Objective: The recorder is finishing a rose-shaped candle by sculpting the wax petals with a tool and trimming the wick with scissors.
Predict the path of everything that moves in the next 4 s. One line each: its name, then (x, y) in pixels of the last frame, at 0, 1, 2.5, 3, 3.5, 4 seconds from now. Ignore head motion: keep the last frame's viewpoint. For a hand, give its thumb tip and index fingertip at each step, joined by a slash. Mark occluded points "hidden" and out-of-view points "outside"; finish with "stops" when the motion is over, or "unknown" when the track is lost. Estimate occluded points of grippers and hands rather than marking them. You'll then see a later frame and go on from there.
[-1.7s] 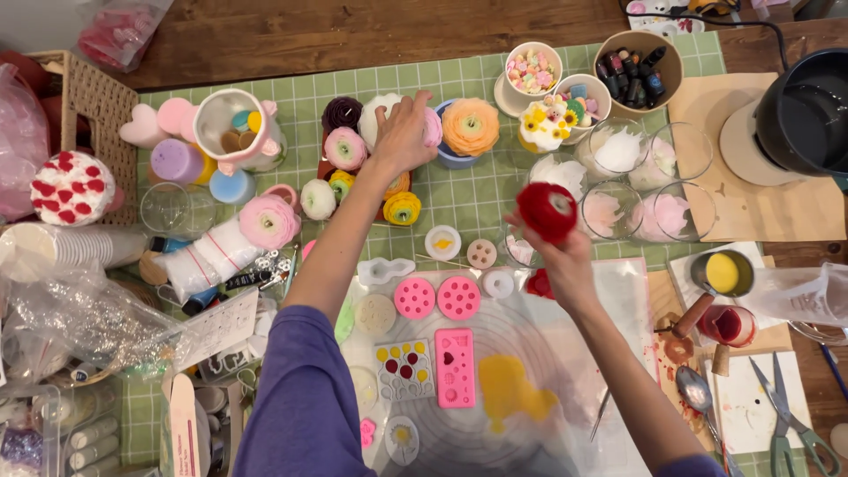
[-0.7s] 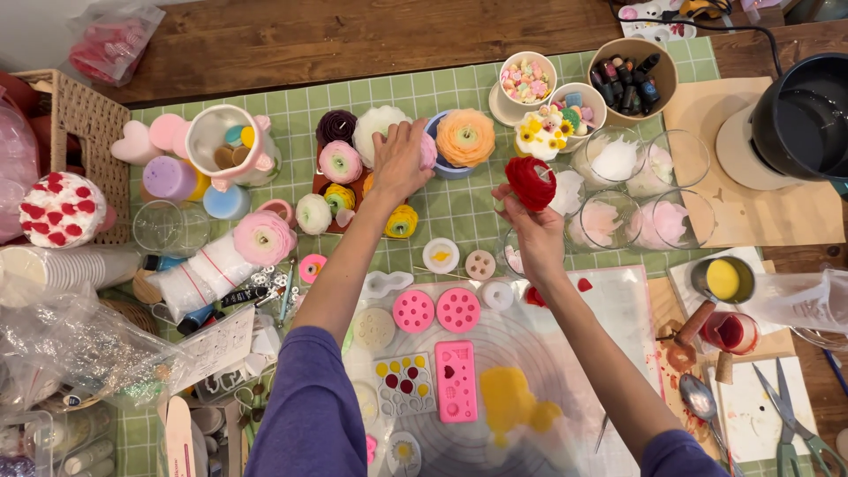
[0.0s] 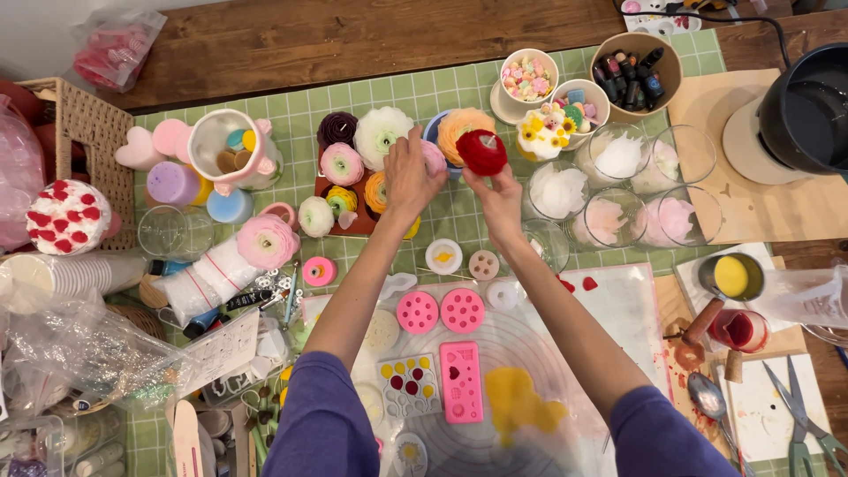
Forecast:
red rose candle: (481, 151) (499, 129) (506, 128) (506, 132) (488, 149) (365, 217)
small pink flower candle: (432, 159) (447, 160) (438, 136) (437, 139) (434, 146) (434, 146)
left hand: (444, 177)/(418, 126) (463, 176)/(434, 129) (433, 132)/(413, 138) (431, 145)/(413, 142) (407, 154)/(392, 148) (308, 222)/(335, 210)
right hand: (466, 175)/(471, 160) (483, 149)/(483, 139) (488, 140)/(483, 137) (487, 145)/(485, 145) (471, 171)/(470, 159) (376, 231)/(368, 215)

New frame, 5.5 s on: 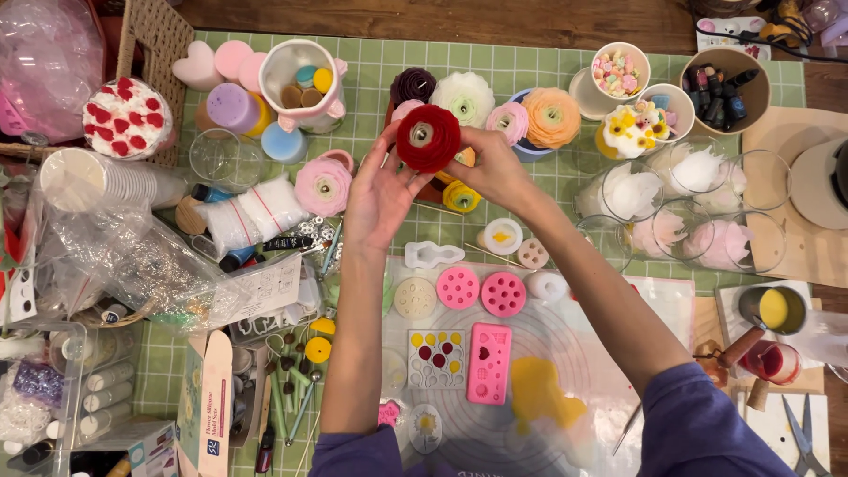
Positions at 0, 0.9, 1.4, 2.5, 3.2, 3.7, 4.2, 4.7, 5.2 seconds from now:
red rose candle: (428, 138) (388, 209) (511, 228) (609, 230) (641, 276) (638, 361) (604, 354) (576, 330) (568, 326)
loose pale pink wax petal: hidden hidden (403, 182) (505, 240) (585, 324) (627, 358) (665, 388) (709, 337) (715, 314)
left hand: (376, 145)/(398, 123) (355, 209)/(370, 191) (411, 205)/(408, 191) (470, 256)/(498, 245) (541, 317)/(571, 313) (630, 402)/(635, 370) (605, 378)/(608, 347) (582, 360)/(585, 323) (575, 357)/(580, 323)
right hand: (443, 167)/(435, 140) (414, 227)/(404, 207) (510, 257)/(502, 245) (593, 269)/(572, 251) (626, 315)/(603, 291) (631, 401)/(635, 379) (673, 394)/(675, 365) (719, 343)/(739, 316) (725, 322)/(721, 302)

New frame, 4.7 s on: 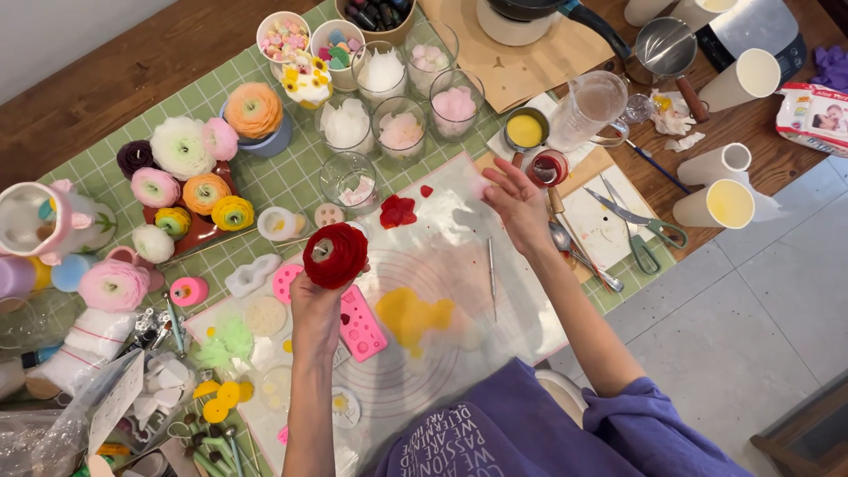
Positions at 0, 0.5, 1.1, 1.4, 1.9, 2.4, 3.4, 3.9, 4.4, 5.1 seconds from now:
red rose candle: (335, 254) (328, 255) (340, 253) (363, 254) (377, 254) (422, 216) (279, 260) (217, 236) (233, 227) (235, 226)
loose pale pink wax petal: (485, 189) (486, 170) (477, 178) (473, 182) (467, 188) stops
left hand: (353, 273)/(344, 244) (347, 274)/(342, 247) (355, 272)/(346, 248) (371, 271)/(360, 250) (363, 273)/(352, 253) (367, 259)/(346, 225) (271, 266)/(264, 245) (199, 243)/(199, 232) (219, 233)/(219, 226) (224, 238)/(230, 237)
right hand: (492, 190)/(497, 160) (495, 171)/(488, 157) (446, 190)/(455, 170) (397, 270)/(370, 231) (404, 208)/(374, 230) (433, 187)/(409, 195) (299, 224)/(288, 224) (240, 194)/(239, 179) (240, 205)/(224, 173) (249, 214)/(238, 173)

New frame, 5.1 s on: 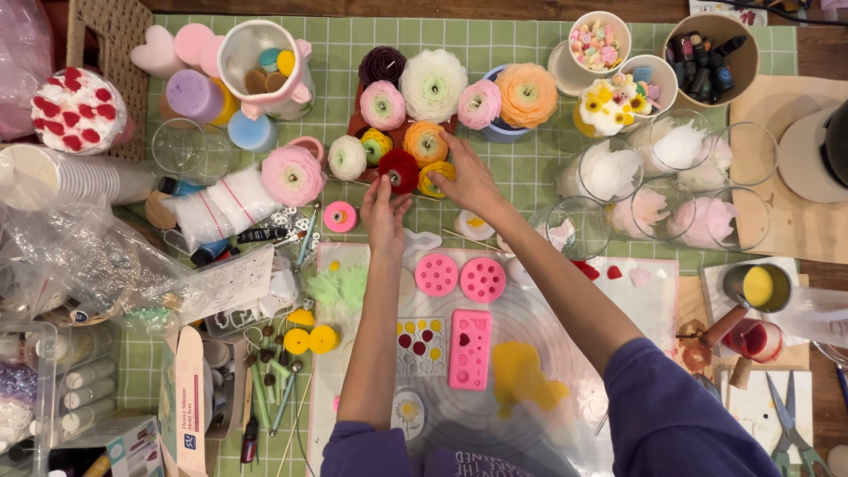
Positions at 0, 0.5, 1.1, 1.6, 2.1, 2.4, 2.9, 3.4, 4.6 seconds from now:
right hand: (430, 177)/(445, 129) (433, 175)/(447, 129) (444, 162)/(455, 141) (483, 135)/(485, 132) (498, 134)/(504, 116) (499, 138)/(505, 122) (511, 146)/(516, 129) (489, 161)/(491, 147) (442, 187)/(448, 164)

